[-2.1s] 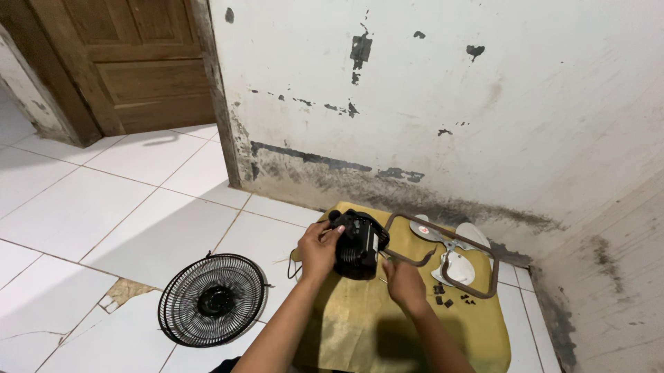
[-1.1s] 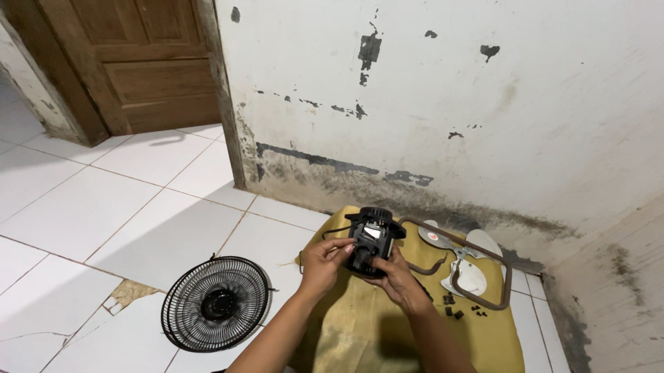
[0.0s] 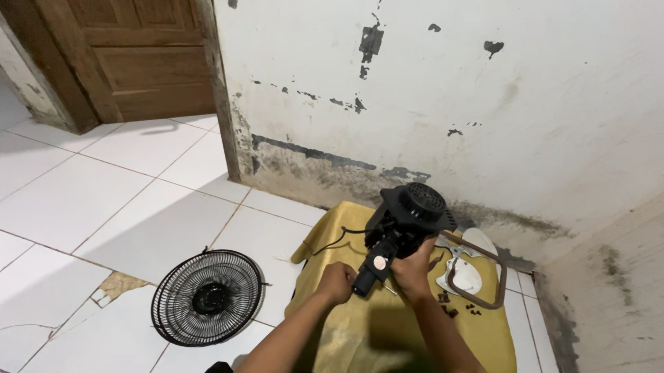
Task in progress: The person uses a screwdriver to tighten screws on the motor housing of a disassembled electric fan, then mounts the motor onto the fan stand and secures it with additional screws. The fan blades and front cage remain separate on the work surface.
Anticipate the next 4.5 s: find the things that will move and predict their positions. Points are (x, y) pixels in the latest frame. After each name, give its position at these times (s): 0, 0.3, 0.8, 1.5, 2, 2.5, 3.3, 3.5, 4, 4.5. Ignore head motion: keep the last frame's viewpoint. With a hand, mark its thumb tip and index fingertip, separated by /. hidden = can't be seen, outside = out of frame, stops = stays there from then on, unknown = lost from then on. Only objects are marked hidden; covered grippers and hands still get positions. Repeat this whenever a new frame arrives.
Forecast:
black fan motor housing: (405, 226) (406, 225) (395, 230) (361, 210) (348, 201) (320, 190) (338, 201) (344, 203) (337, 200) (337, 199)
brown tubular fan stand: (467, 266) (467, 266) (467, 266) (467, 266) (449, 259) (405, 275) (367, 279) stops
left hand: (349, 279)/(354, 280) (359, 277)/(358, 276) (359, 215)/(387, 233) (335, 205)/(364, 209) (318, 200)/(352, 199) (294, 191)/(326, 187) (305, 202)/(338, 200) stops
right hand: (380, 250)/(420, 218) (379, 250)/(418, 218) (364, 253)/(384, 222) (430, 248)/(441, 218) (447, 275)/(448, 274) (365, 262)/(368, 262) (382, 273)/(380, 274) (383, 284)/(382, 285) (363, 287)/(358, 282) (442, 292)/(439, 297)

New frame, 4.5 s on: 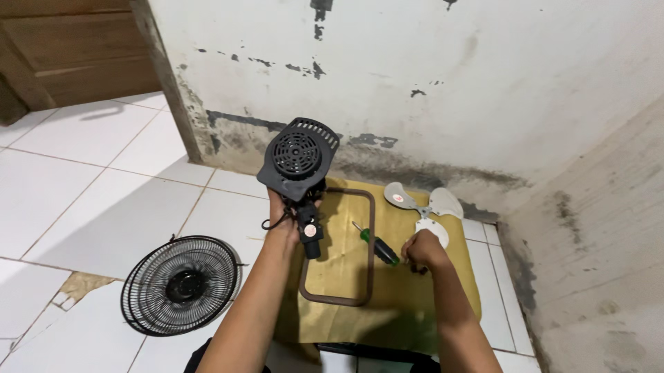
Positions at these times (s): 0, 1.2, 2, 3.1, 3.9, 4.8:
black fan motor housing: (298, 170) (295, 171) (283, 167) (327, 177) (332, 179) (341, 179)
brown tubular fan stand: (338, 247) (338, 247) (335, 257) (320, 264) stops
green and black screwdriver: (380, 247) (399, 232) (398, 242) stops
left hand: (266, 178)/(303, 171) (263, 177)/(304, 169) (251, 175)/(286, 165) (299, 177)/(299, 163) (295, 175)/(321, 168) (310, 173)/(322, 164)
right hand: (409, 251)/(407, 256) (393, 248)/(403, 243) (324, 221)/(324, 219) (327, 196)/(345, 169) (321, 217)/(373, 147) (334, 192)/(370, 164)

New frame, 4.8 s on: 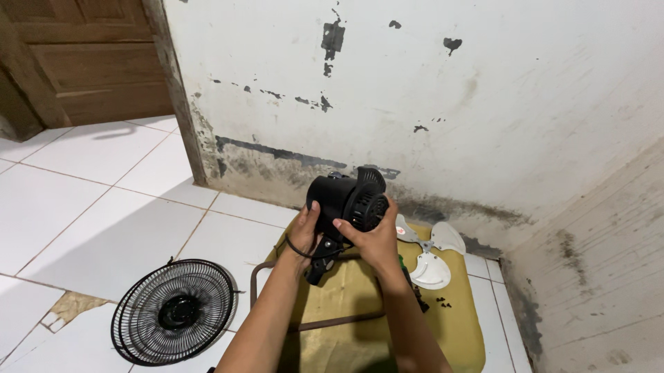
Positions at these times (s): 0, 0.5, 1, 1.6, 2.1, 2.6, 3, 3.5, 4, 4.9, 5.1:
black fan motor housing: (345, 208) (347, 208) (353, 205) (360, 198) (357, 202) (356, 202) (374, 188) (361, 198) (367, 206) (361, 207) (360, 209)
left hand: (316, 201)/(328, 193) (320, 201)/(334, 194) (309, 200)/(316, 189) (305, 275)/(303, 267) (299, 248)/(302, 241) (303, 267)/(307, 258) (300, 242)/(306, 236) (313, 220)/(312, 211) (314, 249)/(320, 211) (317, 262)/(316, 220) (314, 255)/(319, 218)
right hand: (339, 221)/(375, 195) (335, 220)/(376, 194) (350, 216)/(390, 197) (345, 212)/(397, 194) (336, 218)/(397, 201) (340, 221)/(395, 196) (352, 210)/(420, 197) (355, 219)/(400, 191) (349, 227)/(406, 207) (341, 227)/(400, 210) (337, 228)/(399, 212)

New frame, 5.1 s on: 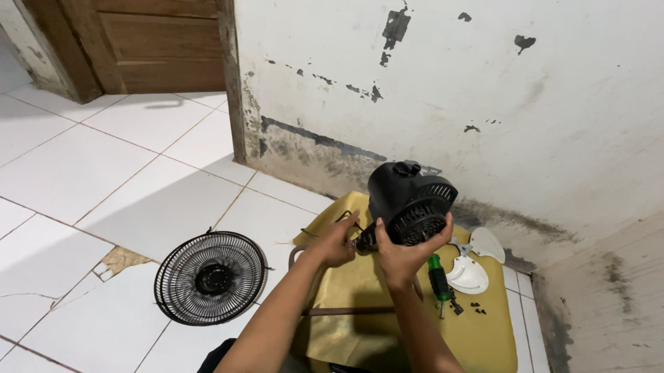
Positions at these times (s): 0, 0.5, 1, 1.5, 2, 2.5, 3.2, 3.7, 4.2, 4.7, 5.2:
black fan motor housing: (408, 204) (388, 204) (394, 199) (414, 195) (407, 194) (402, 197) (388, 206) (383, 214) (378, 212) (367, 198) (386, 208)
brown tubular fan stand: (357, 280) (355, 281) (358, 283) (373, 286) (374, 283) (373, 285) (372, 291) (369, 291) (364, 279) (369, 274) (377, 278)
left hand: (350, 244)/(359, 208) (353, 247)/(359, 217) (336, 250)/(324, 259) (345, 254)/(332, 265) (346, 254)/(333, 265) (345, 255)/(333, 267) (349, 263)/(344, 251) (385, 251)/(382, 232) (370, 239)/(370, 224) (373, 232)/(369, 214) (389, 242)/(386, 226)
right hand: (382, 220)/(449, 212) (359, 221)/(422, 209) (372, 214)/(431, 197) (393, 209)/(453, 197) (387, 206)/(444, 192) (384, 211)/(438, 194) (366, 225)/(422, 207) (355, 237)/(418, 221) (362, 244)/(413, 222) (446, 234)/(447, 233) (433, 296)/(439, 299)

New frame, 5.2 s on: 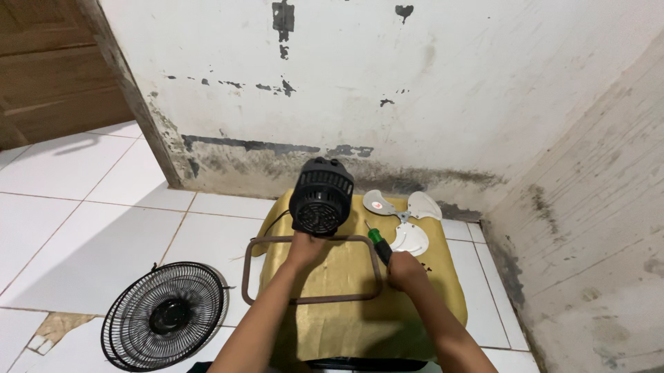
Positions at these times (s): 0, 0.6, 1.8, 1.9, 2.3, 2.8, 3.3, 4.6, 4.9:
small metal screw: hidden (377, 251) (313, 241) (313, 240) (317, 236) (316, 236) (312, 235) (311, 231) hidden
left hand: (332, 229)/(326, 215) (333, 232)/(329, 218) (316, 242)/(318, 227) (317, 242)/(315, 238) (315, 244)/(320, 238) (312, 240)/(318, 235) (316, 234)/(317, 232) (307, 230)/(312, 232) (302, 232)/(309, 234)
right hand: (389, 268)/(394, 269) (382, 257)/(385, 258) (314, 244)/(314, 237) (315, 243)/(315, 236) (319, 240)/(319, 234) (318, 240)/(319, 233) (332, 230)/(329, 223) (323, 197)/(316, 208) (328, 193)/(329, 187)

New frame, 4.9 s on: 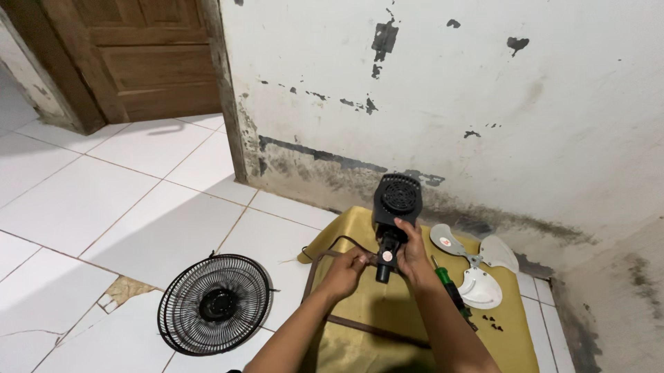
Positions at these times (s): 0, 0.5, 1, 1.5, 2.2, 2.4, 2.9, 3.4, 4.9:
black fan motor housing: (396, 213) (409, 218) (421, 224) (428, 224) (442, 225) (444, 226) (442, 225) (416, 226) (411, 228)
left hand: (365, 257)/(370, 260) (371, 256)/(374, 258) (378, 259)/(377, 258) (381, 259)/(378, 259) (375, 265)/(385, 258) (376, 267)/(387, 260) (377, 267)/(385, 260) (372, 272)/(376, 263) (397, 281)/(382, 263)
right hand: (398, 221)/(398, 215) (401, 249)/(407, 219) (411, 262)/(413, 241) (420, 262)/(422, 230) (433, 266)/(431, 231) (433, 266)/(433, 230) (431, 266)/(429, 231) (408, 265)/(414, 233) (401, 264)/(411, 234)

